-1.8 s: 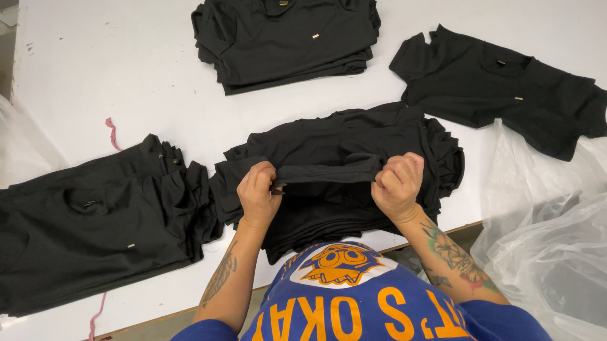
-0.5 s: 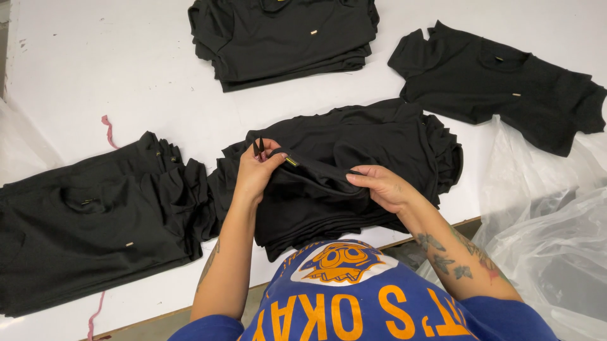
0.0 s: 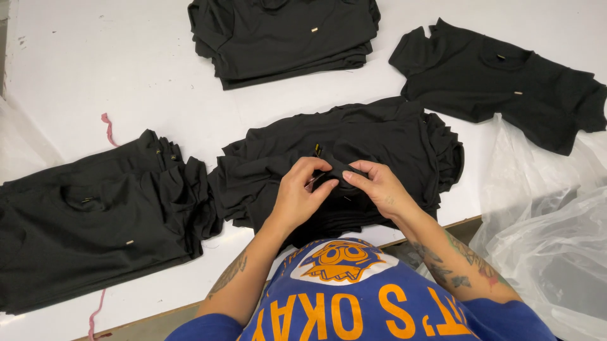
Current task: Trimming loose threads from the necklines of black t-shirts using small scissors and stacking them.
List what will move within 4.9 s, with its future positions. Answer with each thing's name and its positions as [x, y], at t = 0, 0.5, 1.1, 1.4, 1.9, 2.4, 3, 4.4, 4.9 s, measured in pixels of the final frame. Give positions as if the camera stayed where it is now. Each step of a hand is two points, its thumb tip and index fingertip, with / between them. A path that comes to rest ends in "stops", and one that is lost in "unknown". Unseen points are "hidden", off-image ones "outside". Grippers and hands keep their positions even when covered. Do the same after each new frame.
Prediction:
small thread scissors: [312, 181] [312, 179] [315, 183] [317, 185] [321, 184] [331, 172] [333, 173] hidden hidden
black t-shirt: [334, 188] [334, 188] [339, 188] [338, 191] [339, 196] [340, 193] [341, 192] [332, 164] [418, 108]
left hand: [332, 181]/[330, 168] [334, 177]/[331, 169] [334, 175]/[337, 171] [333, 175]/[335, 170] [329, 176]/[333, 176] [331, 179]/[330, 165] [330, 179]/[333, 167] [254, 214]/[246, 213] [302, 21]/[294, 18]
right hand: [346, 174]/[342, 172] [345, 171]/[340, 169] [350, 166]/[346, 170] [345, 171]/[345, 174] [341, 170]/[339, 175] [346, 164]/[343, 170] [348, 166]/[346, 172] [413, 173]/[408, 164] outside

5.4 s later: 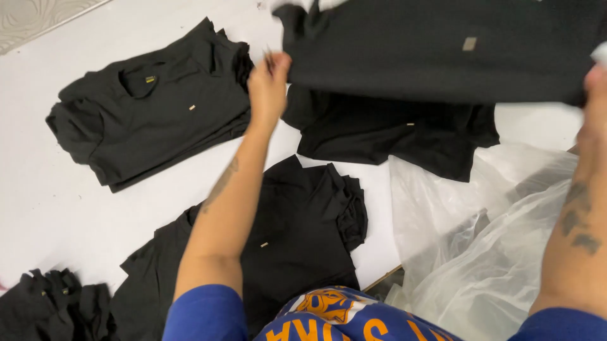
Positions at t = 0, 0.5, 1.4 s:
small thread scissors: [269, 63] [192, 185] [206, 229]
black t-shirt: [441, 52] [388, 111] [388, 111]
black t-shirt: [270, 242] [270, 242] [243, 254]
left hand: [285, 60]/[285, 61] [203, 187]/[203, 180] [220, 224]/[224, 225]
right hand: [575, 90]/[573, 92] [313, 183]/[315, 173] [244, 224]/[236, 219]

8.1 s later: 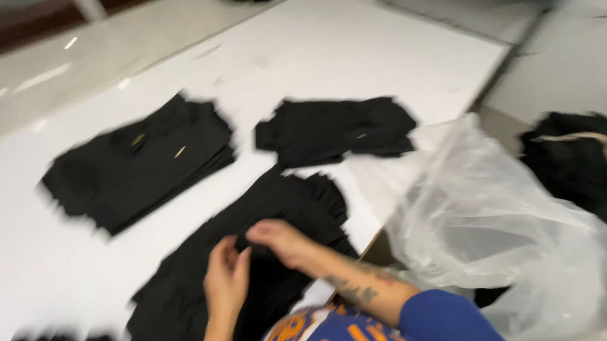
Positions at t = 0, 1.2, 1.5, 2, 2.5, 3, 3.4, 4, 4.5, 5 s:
small thread scissors: hidden [241, 246] [236, 247] [239, 248] [223, 268] [231, 268] [223, 268] [231, 264] [228, 253] [238, 251]
left hand: [246, 253]/[233, 238] [239, 253]/[236, 239] [238, 252]/[232, 237] [238, 256]/[235, 242] [235, 259]/[231, 253] [237, 257]/[237, 252] [233, 259]/[235, 255] [237, 258]/[237, 255] [234, 257]/[226, 247] [239, 257]/[233, 245]
right hand: [249, 235]/[248, 235] [254, 231]/[252, 235] [251, 230]/[249, 234] [252, 232]/[254, 237] [246, 233]/[247, 237] [239, 243]/[244, 243] [240, 237]/[243, 240] [240, 240]/[243, 242] [246, 232]/[244, 236] [249, 234]/[247, 238]

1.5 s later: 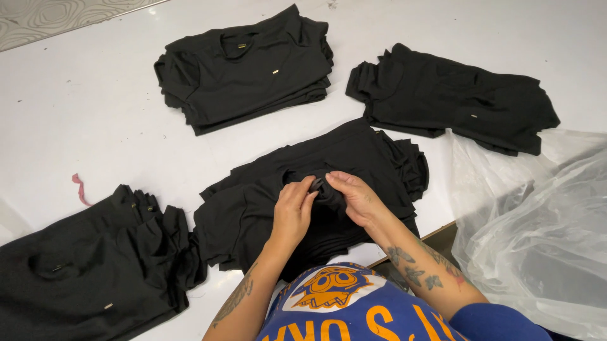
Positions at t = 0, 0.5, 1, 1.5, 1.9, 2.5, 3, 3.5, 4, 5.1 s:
small thread scissors: [314, 186] [316, 187] [298, 200] [303, 203] [297, 200] [304, 199] [307, 188] [315, 190] [313, 190] hidden
black t-shirt: [321, 213] [321, 214] [322, 216] [321, 216] [321, 215] [324, 216] [323, 216] [324, 217] [324, 217] [203, 236]
left hand: [314, 191]/[313, 175] [313, 194]/[314, 181] [311, 196]/[310, 189] [312, 195]/[314, 191] [309, 195]/[312, 192] [312, 196]/[312, 193] [312, 194]/[307, 182] [314, 196]/[312, 183] [313, 196]/[311, 184] [214, 224]/[216, 214]
right hand: [329, 175]/[325, 178] [329, 177]/[329, 183] [325, 176]/[325, 180] [317, 183]/[321, 184] [320, 178]/[321, 182] [319, 180]/[320, 183] [326, 175]/[321, 178] stops

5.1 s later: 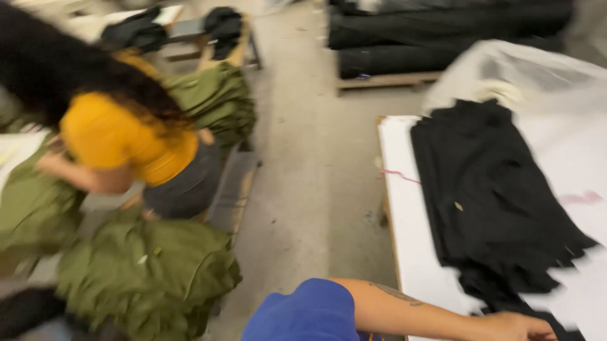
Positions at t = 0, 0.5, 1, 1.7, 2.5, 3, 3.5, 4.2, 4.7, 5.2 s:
black t-shirt: [526, 317] [506, 307] [488, 297] outside outside outside outside outside outside outside

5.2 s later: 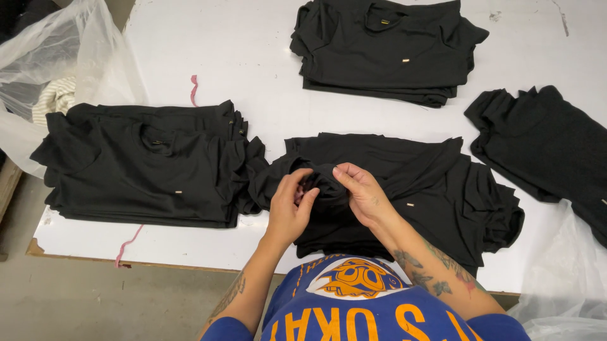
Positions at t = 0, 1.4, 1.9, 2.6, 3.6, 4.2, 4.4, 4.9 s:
small thread scissors: [301, 192] [179, 294] [99, 205] [17, 115] [174, 162] [344, 163] [391, 163] [381, 172]
black t-shirt: [381, 197] hidden [355, 171] [267, 129] [147, 166] stops
black t-shirt: hidden hidden hidden [382, 203] [382, 203] [384, 195] [393, 195] [394, 210]
left hand: [314, 187]/[309, 171] [192, 278]/[208, 287] [235, 196]/[263, 213] [45, 99]/[52, 108] [185, 155]/[188, 150] [384, 174]/[387, 168] [397, 165]/[403, 150] [391, 170]/[400, 162]

